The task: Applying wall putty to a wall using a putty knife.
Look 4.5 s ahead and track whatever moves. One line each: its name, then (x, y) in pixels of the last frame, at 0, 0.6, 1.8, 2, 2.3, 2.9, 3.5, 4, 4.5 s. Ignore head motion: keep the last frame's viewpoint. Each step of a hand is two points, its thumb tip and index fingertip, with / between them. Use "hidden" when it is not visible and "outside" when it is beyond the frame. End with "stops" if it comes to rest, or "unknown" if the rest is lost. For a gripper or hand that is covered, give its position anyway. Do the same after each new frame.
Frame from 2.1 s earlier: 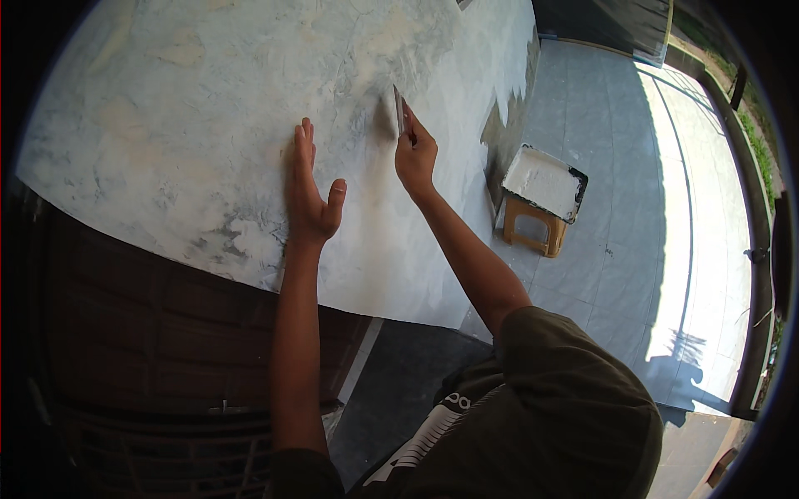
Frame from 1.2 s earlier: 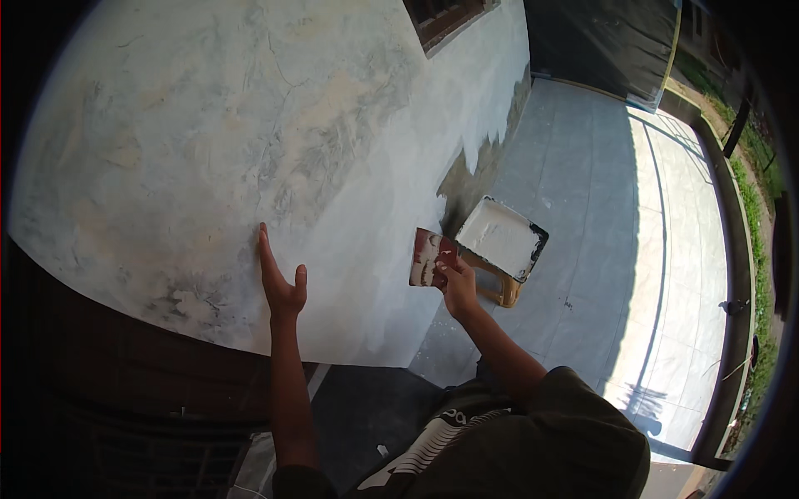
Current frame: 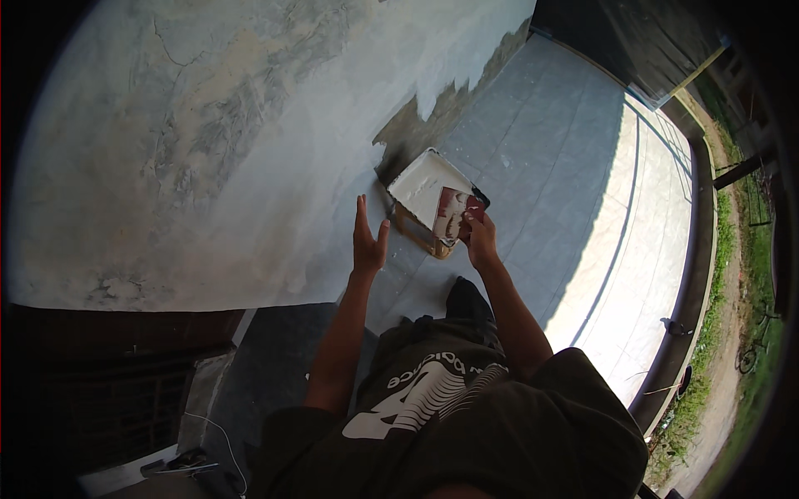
red putty knife: (457, 216) (475, 200) (452, 185) (449, 187) (436, 201) (432, 209) (423, 214) stops
left hand: (386, 220)/(358, 195) (434, 215)/(409, 208) (420, 218)/(399, 217) unknown
right hand: (466, 212)/(465, 206) (478, 201)/(478, 196) (455, 185)/(458, 179) (454, 187)/(456, 180) (439, 200)/(441, 194) (436, 209)/(438, 204) (427, 213)/(426, 207) stops

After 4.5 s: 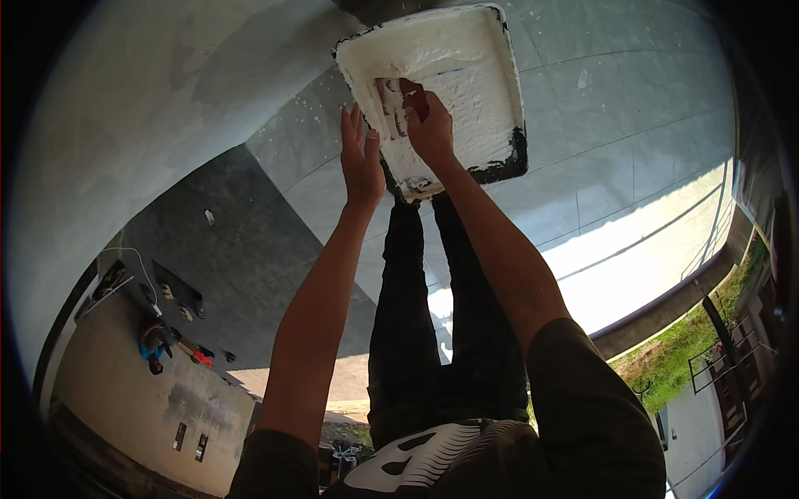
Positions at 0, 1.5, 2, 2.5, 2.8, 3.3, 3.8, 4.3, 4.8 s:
red putty knife: (399, 106) (409, 112) (411, 100) (432, 105) (431, 101) (459, 112) (346, 214) (126, 369) hidden
left hand: (374, 129)/(344, 107) (371, 134)/(346, 114) (373, 135)/(349, 114) (374, 136)/(348, 115) (358, 146)/(328, 122) (269, 217)/(216, 166) (152, 412)/(90, 341) (107, 438)/(57, 391) unknown
right hand: (410, 108)/(413, 97) (418, 113)/(417, 106) (423, 104)/(425, 99) (437, 110)/(440, 103) (445, 107)/(443, 98) (480, 133)/(483, 114) (378, 259)/(384, 201) (178, 399)/(140, 360) (62, 354)/(34, 332)

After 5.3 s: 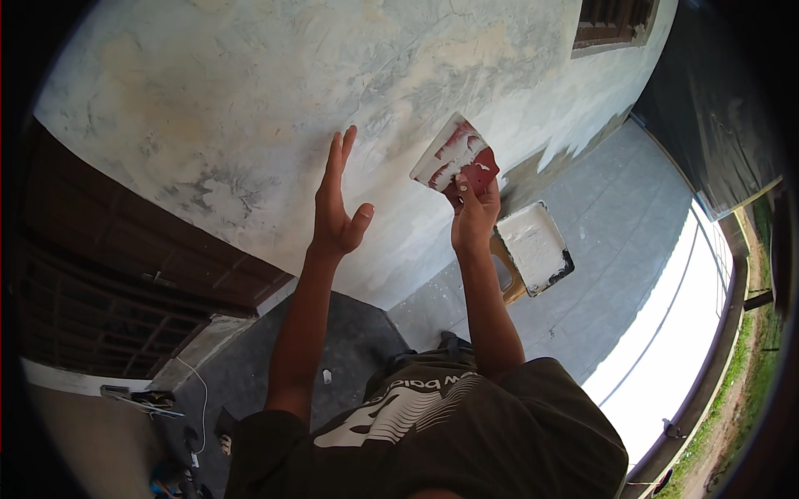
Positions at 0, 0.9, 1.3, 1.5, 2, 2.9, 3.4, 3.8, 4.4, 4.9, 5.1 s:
red putty knife: (456, 160) (420, 132) (345, 205) (394, 196) (388, 123) (334, 207) (430, 119) (361, 197) (323, 214) (413, 127) (351, 152)
left hand: (374, 203)/(335, 131) (297, 186)/(283, 105) (284, 186)/(279, 103) (290, 183)/(286, 101) (298, 183)/(296, 103) unknown
right hand: (459, 177)/(472, 159) (408, 159)/(418, 137) (344, 226)/(349, 205) (388, 215)/(396, 200) (384, 154)/(388, 127) (340, 236)/(343, 211) (423, 140)/(438, 118) (363, 212)/(366, 193) (335, 242)/(330, 218) (405, 151)/(418, 127) (339, 189)/(346, 158)

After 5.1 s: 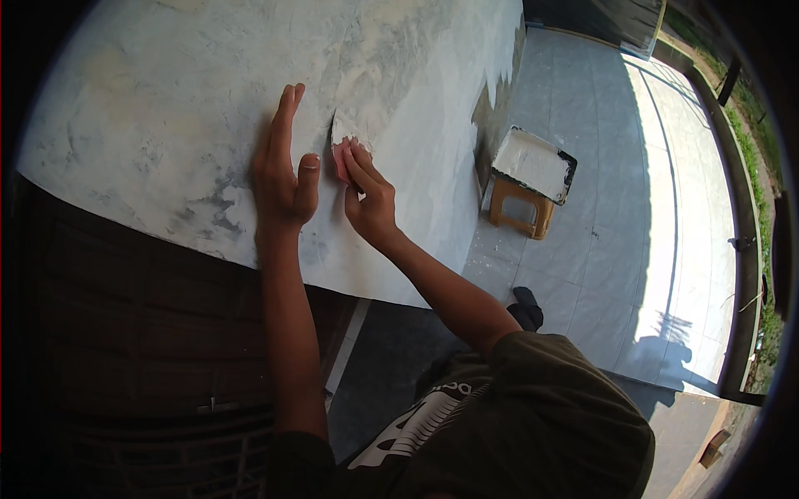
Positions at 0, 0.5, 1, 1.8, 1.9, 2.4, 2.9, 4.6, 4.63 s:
red putty knife: (346, 143) (350, 127) (407, 126) (406, 105) (362, 88) (394, 182) (360, 94) (335, 140) (333, 152)
left hand: (310, 154)/(287, 86) (309, 151)/(287, 81) (301, 153)/(272, 83) (272, 159)/(244, 86) (276, 157)/(250, 82) (284, 156)/(260, 88) (290, 151)/(269, 83) (292, 127)/(304, 74) (290, 127)/(302, 74)
right hand: (352, 186)/(345, 149) (349, 163)/(349, 122) (409, 146)/(411, 125) (401, 127)/(401, 106) (364, 121)/(361, 87) (401, 202)/(398, 184) (367, 124)/(361, 95) (349, 164)/(338, 137) (348, 177)/(336, 151)

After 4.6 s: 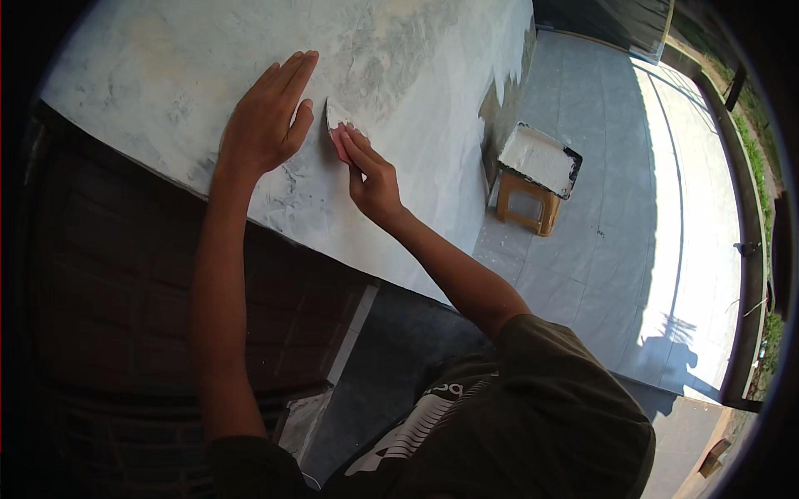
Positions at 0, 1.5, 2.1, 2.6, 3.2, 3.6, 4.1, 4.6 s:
red putty knife: (342, 130) (355, 93) (342, 101) (405, 102) (367, 148) (352, 101) (409, 112) (364, 111)
right hand: (356, 154)/(345, 128) (364, 118)/(357, 89) (350, 137)/(342, 101) (410, 122)/(408, 98) (386, 161)/(377, 137) (360, 129)/(358, 95) (414, 132)/(414, 109) (381, 133)/(372, 108)

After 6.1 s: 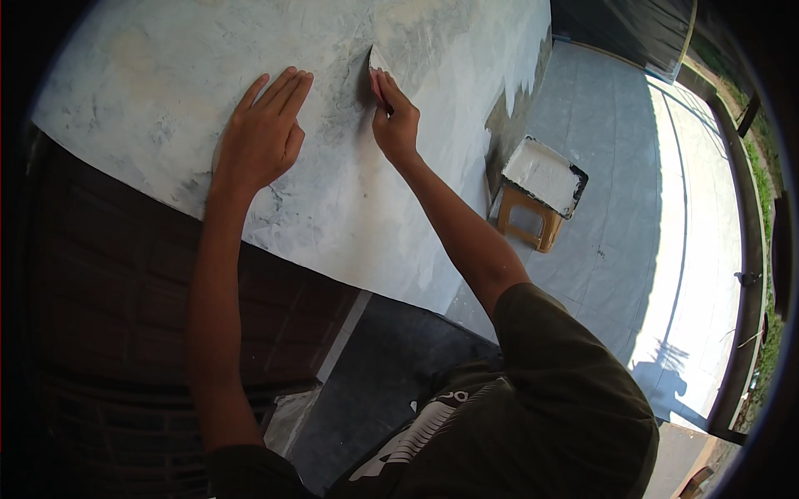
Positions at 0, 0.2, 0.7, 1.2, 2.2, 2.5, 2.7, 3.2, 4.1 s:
red putty knife: (378, 76) (357, 155) (353, 115) (401, 124) (358, 113) (369, 207) (402, 142) (363, 138) (386, 165)
left hand: (283, 118)/(305, 74) (282, 120)/(302, 77) (283, 120)/(303, 77) (281, 120)/(302, 77) (281, 119)/(302, 76) (281, 119)/(302, 76) (284, 119)/(303, 77) (295, 128)/(312, 84) (296, 138)/(311, 88)
right hand: (381, 101)/(379, 75) (374, 174)/(364, 149) (356, 150)/(355, 114) (402, 148)/(404, 124) (360, 146)/(357, 113) (381, 226)/(372, 201) (405, 165)/(406, 139) (371, 168)/(366, 139) (389, 191)/(388, 162)

